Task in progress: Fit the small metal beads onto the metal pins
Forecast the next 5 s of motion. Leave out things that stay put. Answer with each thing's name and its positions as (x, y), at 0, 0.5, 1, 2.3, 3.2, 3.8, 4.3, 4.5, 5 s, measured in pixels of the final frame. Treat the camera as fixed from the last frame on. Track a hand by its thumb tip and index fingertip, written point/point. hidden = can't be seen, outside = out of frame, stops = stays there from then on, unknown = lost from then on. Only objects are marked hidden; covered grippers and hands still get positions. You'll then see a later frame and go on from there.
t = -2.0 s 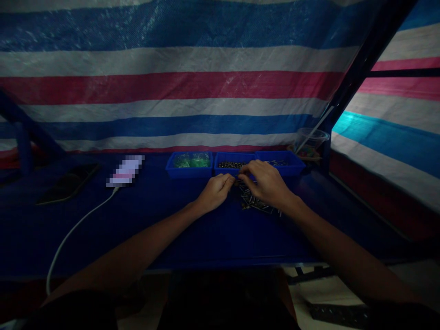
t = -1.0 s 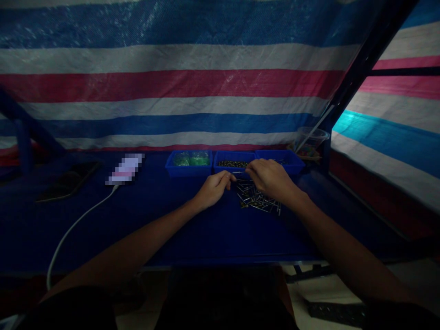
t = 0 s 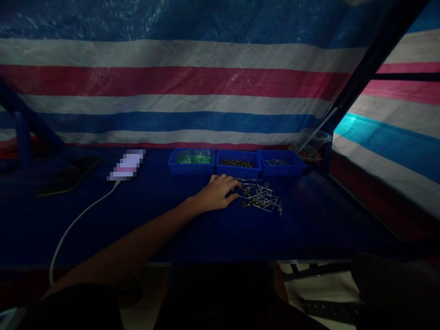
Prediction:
thin metal pin: hidden hidden hidden hidden hidden hidden hidden (236, 174) (273, 145)
left hand: (240, 196)/(243, 189) (240, 195)/(241, 195) (233, 172)/(232, 185) (237, 180)/(239, 178) (238, 199)/(239, 199) (233, 173)/(230, 174) (238, 187)/(235, 188) (229, 172)/(228, 181) (237, 178)/(235, 185)

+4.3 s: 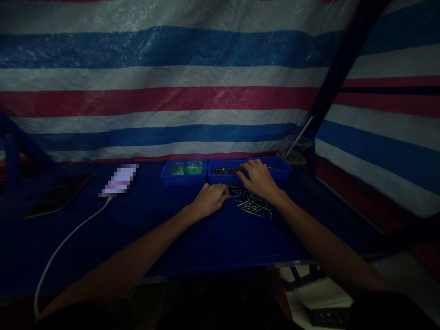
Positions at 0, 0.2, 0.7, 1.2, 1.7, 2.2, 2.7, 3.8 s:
thin metal pin: hidden (226, 183) (258, 154) hidden hidden hidden hidden hidden
thin metal pin: hidden hidden hidden hidden (224, 180) (278, 140) hidden hidden
thin metal pin: hidden hidden hidden hidden hidden hidden (232, 190) (232, 180)
left hand: (229, 195)/(227, 197) (220, 182)/(219, 191) (227, 187)/(226, 194) (234, 202)/(233, 200) (225, 177)/(223, 181) (238, 205)/(239, 202) (227, 184)/(224, 198) (228, 178)/(230, 188)
right hand: (236, 173)/(237, 169) (227, 186)/(229, 182) (259, 154)/(257, 159) (240, 171)/(240, 165) (226, 184)/(228, 184) (287, 142)/(283, 146) (236, 177)/(239, 173) (235, 184)/(234, 181)

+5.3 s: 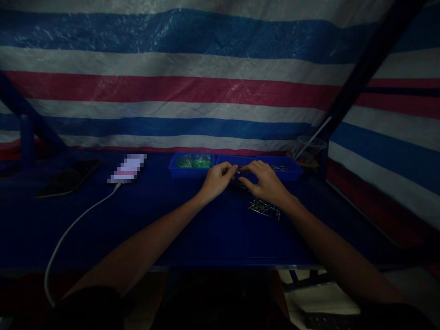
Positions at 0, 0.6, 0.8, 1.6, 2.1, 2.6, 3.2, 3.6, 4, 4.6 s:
thin metal pin: (239, 171) (266, 141) hidden hidden hidden hidden hidden hidden hidden hidden
thin metal pin: hidden hidden hidden hidden hidden hidden (237, 173) (259, 143) hidden hidden
left hand: (237, 166)/(235, 176) (253, 196)/(255, 198) (252, 207)/(256, 207) (236, 165)/(235, 176) (238, 163)/(239, 179) (247, 205)/(249, 205) (236, 174)/(234, 170) (247, 202)/(245, 196) (234, 175)/(235, 182) (247, 199)/(257, 200)
right hand: (240, 178)/(240, 174) (266, 150)/(265, 147) (250, 161)/(253, 156) (239, 176)/(238, 172) (240, 175)/(240, 177) (250, 160)/(252, 157) (239, 180)/(238, 179) (260, 148)/(262, 141) (243, 181)/(242, 178) (271, 160)/(275, 155)

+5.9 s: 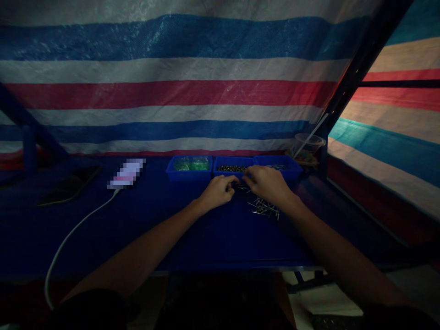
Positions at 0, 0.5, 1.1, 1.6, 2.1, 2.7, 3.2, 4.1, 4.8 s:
thin metal pin: hidden hidden hidden hidden (243, 183) (256, 161) hidden hidden hidden
left hand: (230, 190)/(240, 185) (230, 187)/(235, 185) (240, 185)/(236, 192) (247, 193)/(248, 187) (237, 182)/(238, 187) (241, 181)/(242, 186) (245, 191)/(245, 186) (246, 189)/(244, 190) (249, 191)/(250, 193)
right hand: (246, 176)/(246, 176) (243, 182)/(243, 185) (270, 151)/(268, 156) (260, 162)/(262, 161) (249, 181)/(248, 173) (263, 157)/(266, 165) (268, 158)/(271, 155) (251, 179)/(251, 176) (283, 144)/(279, 156)

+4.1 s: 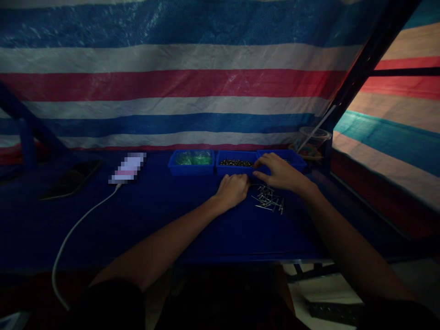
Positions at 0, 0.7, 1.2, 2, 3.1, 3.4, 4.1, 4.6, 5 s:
thin metal pin: hidden hidden (249, 179) (287, 141) hidden hidden hidden hidden hidden
thin metal pin: hidden hidden hidden hidden hidden hidden hidden (238, 175) (256, 157)
left hand: (249, 183)/(247, 184) (253, 186)/(254, 188) (243, 177)/(242, 180) (259, 199)/(260, 198) (252, 181)/(252, 184) (241, 163)/(241, 178) (230, 185)/(230, 180) (237, 177)/(238, 181) (244, 174)/(245, 177)
right hand: (255, 174)/(255, 170) (290, 138)/(285, 150) (250, 171)/(250, 168) (291, 142)/(294, 139) (251, 170)/(247, 165) (247, 171)/(244, 170) (254, 156)/(256, 150) (242, 181)/(238, 177) (265, 153)/(265, 159)

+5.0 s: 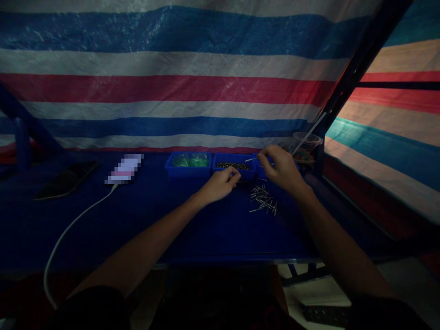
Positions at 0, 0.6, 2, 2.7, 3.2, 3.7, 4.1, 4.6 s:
thin metal pin: hidden (246, 181) (238, 172) (288, 132) hidden hidden hidden hidden
thin metal pin: hidden hidden hidden hidden hidden hidden (245, 186) (241, 175)
left hand: (240, 176)/(240, 179) (241, 182)/(238, 188) (233, 170)/(233, 180) (236, 182)/(238, 180) (232, 187)/(230, 185) (242, 191)/(243, 193) (237, 185)/(240, 187) (236, 171)/(237, 181)
right hand: (259, 156)/(259, 162) (254, 163)/(255, 163) (242, 175)/(242, 173) (295, 138)/(292, 136) (269, 164)/(270, 170) (263, 185)/(260, 188) (251, 192)/(247, 196) (244, 175)/(250, 183)

